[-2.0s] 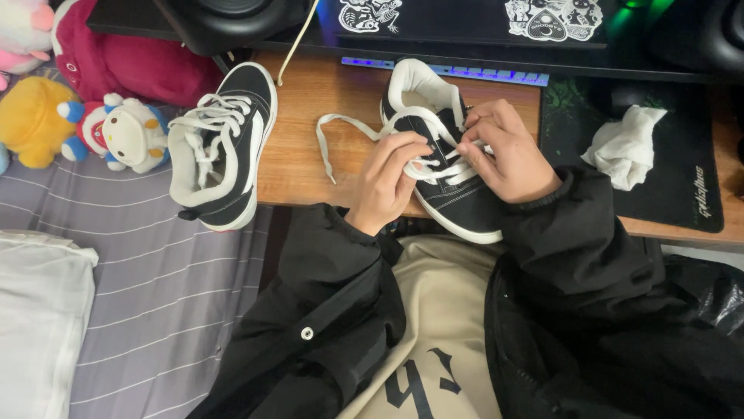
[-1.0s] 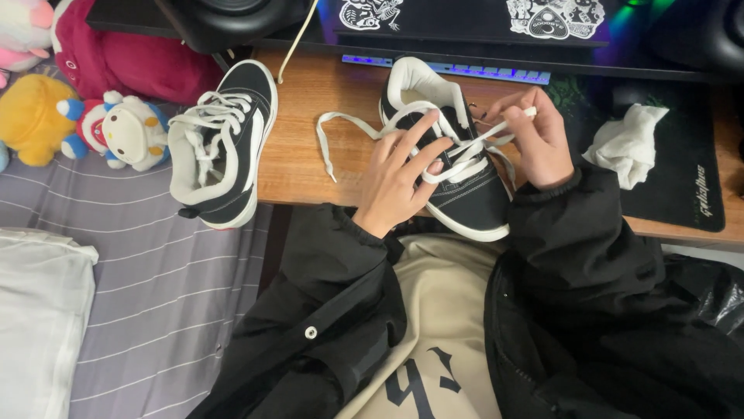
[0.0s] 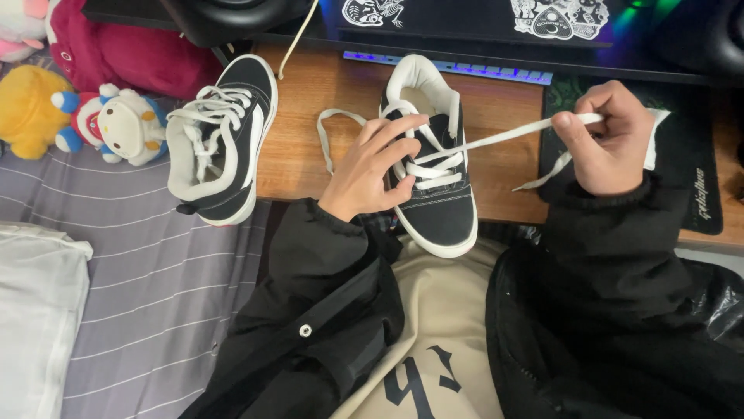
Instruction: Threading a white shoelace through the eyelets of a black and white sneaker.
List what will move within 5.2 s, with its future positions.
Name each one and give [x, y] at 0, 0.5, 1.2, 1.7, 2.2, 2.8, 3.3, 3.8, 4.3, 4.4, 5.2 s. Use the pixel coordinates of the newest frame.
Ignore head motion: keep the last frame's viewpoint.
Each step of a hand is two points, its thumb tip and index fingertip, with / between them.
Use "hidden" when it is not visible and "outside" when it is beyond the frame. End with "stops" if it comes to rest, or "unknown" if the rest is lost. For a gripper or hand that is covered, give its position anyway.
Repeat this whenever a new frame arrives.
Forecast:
white shoelace: [448, 154] [451, 154] [460, 165] [472, 188] [457, 165] [457, 159] [455, 169] [453, 172] [443, 140] [441, 138] [441, 125]
left hand: [408, 174]/[413, 160] [401, 167]/[405, 162] [419, 171]/[434, 158] [447, 182]/[448, 177] [414, 167]/[411, 183] [401, 166]/[397, 177] [419, 180]/[429, 171] [422, 181]/[429, 181] [361, 137]/[368, 151] [357, 134]/[365, 144] [352, 126]/[357, 142]
right hand: [558, 109]/[583, 125] [613, 127]/[626, 114] [730, 112]/[683, 106] [694, 138]/[657, 132] [685, 114]/[646, 118] [670, 103]/[634, 87] [659, 103]/[631, 83] [647, 111]/[622, 89] [590, 139]/[572, 160] [587, 142]/[588, 170] [604, 112]/[603, 105]

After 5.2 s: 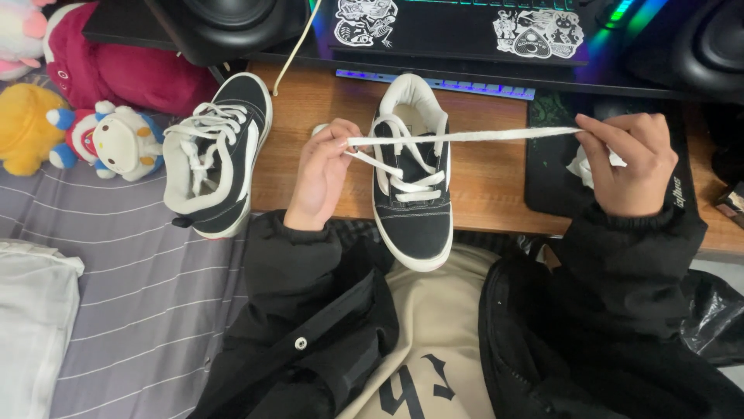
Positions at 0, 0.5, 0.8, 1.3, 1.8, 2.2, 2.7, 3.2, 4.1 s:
white shoelace: [430, 139] [431, 145] [426, 170] [419, 178] [425, 177] [416, 173] [415, 188] [437, 185] [436, 187]
left hand: [345, 140]/[350, 155] [349, 152]/[347, 166] [347, 156]/[337, 174] [391, 153]/[386, 161] [419, 176]/[415, 171] [391, 168]/[392, 167] [371, 162]/[373, 158] [426, 171]/[429, 149] [437, 157]/[434, 153]
right hand: [582, 125]/[581, 119] [589, 124]/[591, 115] [596, 126]/[593, 110] [481, 158]/[492, 152] [483, 154]/[487, 151] [497, 148]/[495, 140] [474, 161]/[483, 143] [458, 146]/[454, 139] [445, 147]/[461, 139]

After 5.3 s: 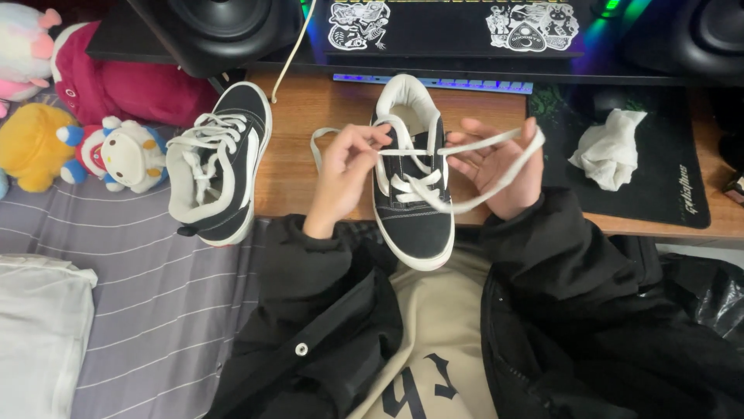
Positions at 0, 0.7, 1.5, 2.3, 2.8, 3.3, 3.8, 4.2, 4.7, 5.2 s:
white shoelace: [421, 180] [420, 168] [436, 164] [419, 170] [423, 171] [416, 173] [415, 172] [414, 172] [411, 170] [419, 194]
left hand: [375, 151]/[375, 159] [338, 162]/[332, 166] [431, 156]/[419, 157] [378, 150]/[370, 158] [408, 153]/[405, 156] [338, 133]/[344, 140] [388, 153]/[356, 132] [383, 164]/[376, 165] [358, 152]/[351, 164] [418, 214]/[405, 201]
right hand: [535, 121]/[464, 123] [545, 111]/[494, 108] [555, 122]/[490, 109] [527, 132]/[490, 117] [521, 130]/[488, 121] [470, 143]/[459, 137] [453, 152]/[457, 138] [449, 156]/[455, 140] [451, 153]/[455, 140] [420, 195]/[425, 184]

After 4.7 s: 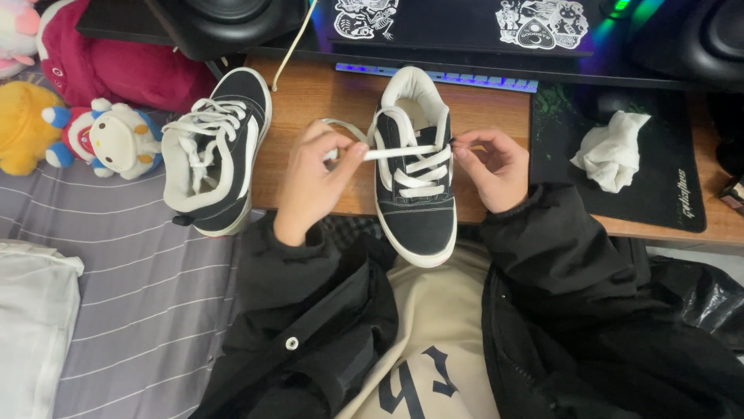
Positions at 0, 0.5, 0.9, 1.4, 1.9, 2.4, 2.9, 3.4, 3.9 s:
white shoelace: [417, 165] [426, 189] [426, 166] [420, 167] [406, 168] [404, 167] [392, 183] [417, 148] [417, 149]
left hand: [364, 145]/[355, 156] [426, 210]/[412, 197] [372, 131]/[366, 113] [370, 133]/[367, 120] [348, 178]/[336, 157] [306, 162]/[314, 164] [298, 133]/[310, 122] [274, 112]/[277, 104] [245, 107]/[248, 91]
right hand: [457, 149]/[461, 136] [426, 191]/[432, 180] [579, 99]/[569, 87] [477, 149]/[477, 126] [418, 175]/[411, 160] [418, 173]/[418, 167] [395, 189]/[394, 180] [461, 140]/[451, 152] [495, 161]/[491, 169]

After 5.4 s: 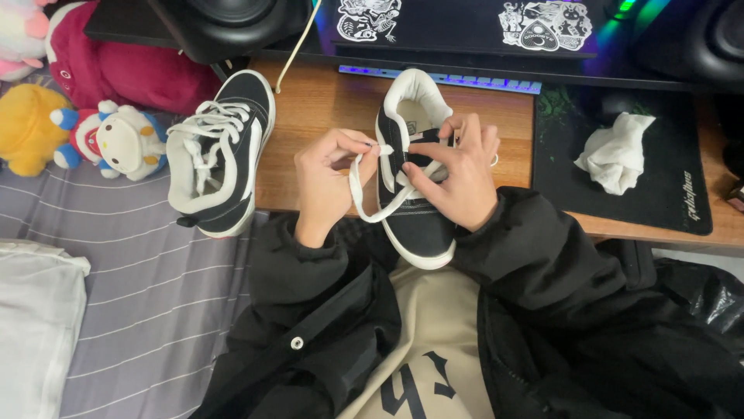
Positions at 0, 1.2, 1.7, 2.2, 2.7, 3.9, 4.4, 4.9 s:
white shoelace: [401, 194] [403, 195] [403, 192] [405, 190] [419, 159] [419, 167] stops
left hand: [379, 150]/[368, 153] [385, 151]/[387, 146] [401, 151]/[394, 143] [371, 130]/[391, 119] [344, 123]/[401, 122] [355, 125]/[371, 125] [355, 190]/[361, 182] [385, 202]/[387, 182]
right hand: [404, 164]/[413, 154] [403, 163]/[410, 156] [412, 157]/[412, 149] [413, 151]/[417, 152] [467, 133]/[468, 137] [445, 146]/[439, 130] [421, 148]/[422, 144] [423, 145]/[425, 144]

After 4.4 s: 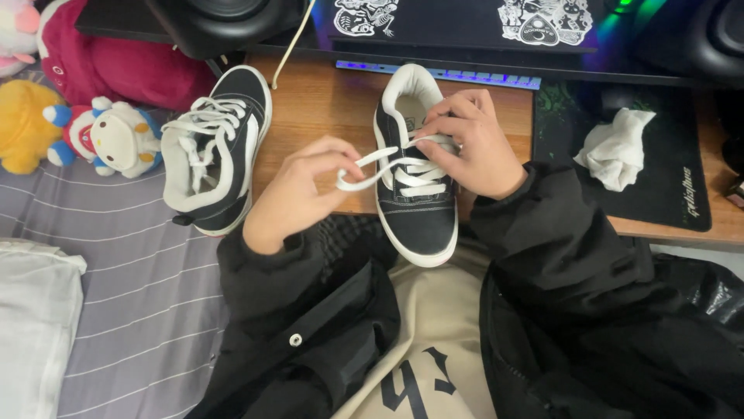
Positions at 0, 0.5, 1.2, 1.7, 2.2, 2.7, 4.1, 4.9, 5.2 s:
white shoelace: [412, 163] [413, 165] [417, 164] [406, 167] [405, 164] [426, 161] [421, 173] [429, 171] [428, 171]
left hand: [353, 187]/[359, 178] [383, 199]/[385, 179] [367, 152]/[365, 150] [370, 142]/[371, 167] [372, 143]/[389, 142] [383, 145]/[401, 133] [398, 162]/[400, 162] [398, 154]/[412, 148] [400, 161]/[401, 166]
right hand: [419, 144]/[421, 140] [422, 141]/[423, 139] [475, 112]/[470, 126] [418, 154]/[413, 142] [409, 147]/[415, 146] [438, 124]/[437, 142] [422, 151]/[422, 143] [429, 126]/[434, 144] [437, 123]/[443, 142]

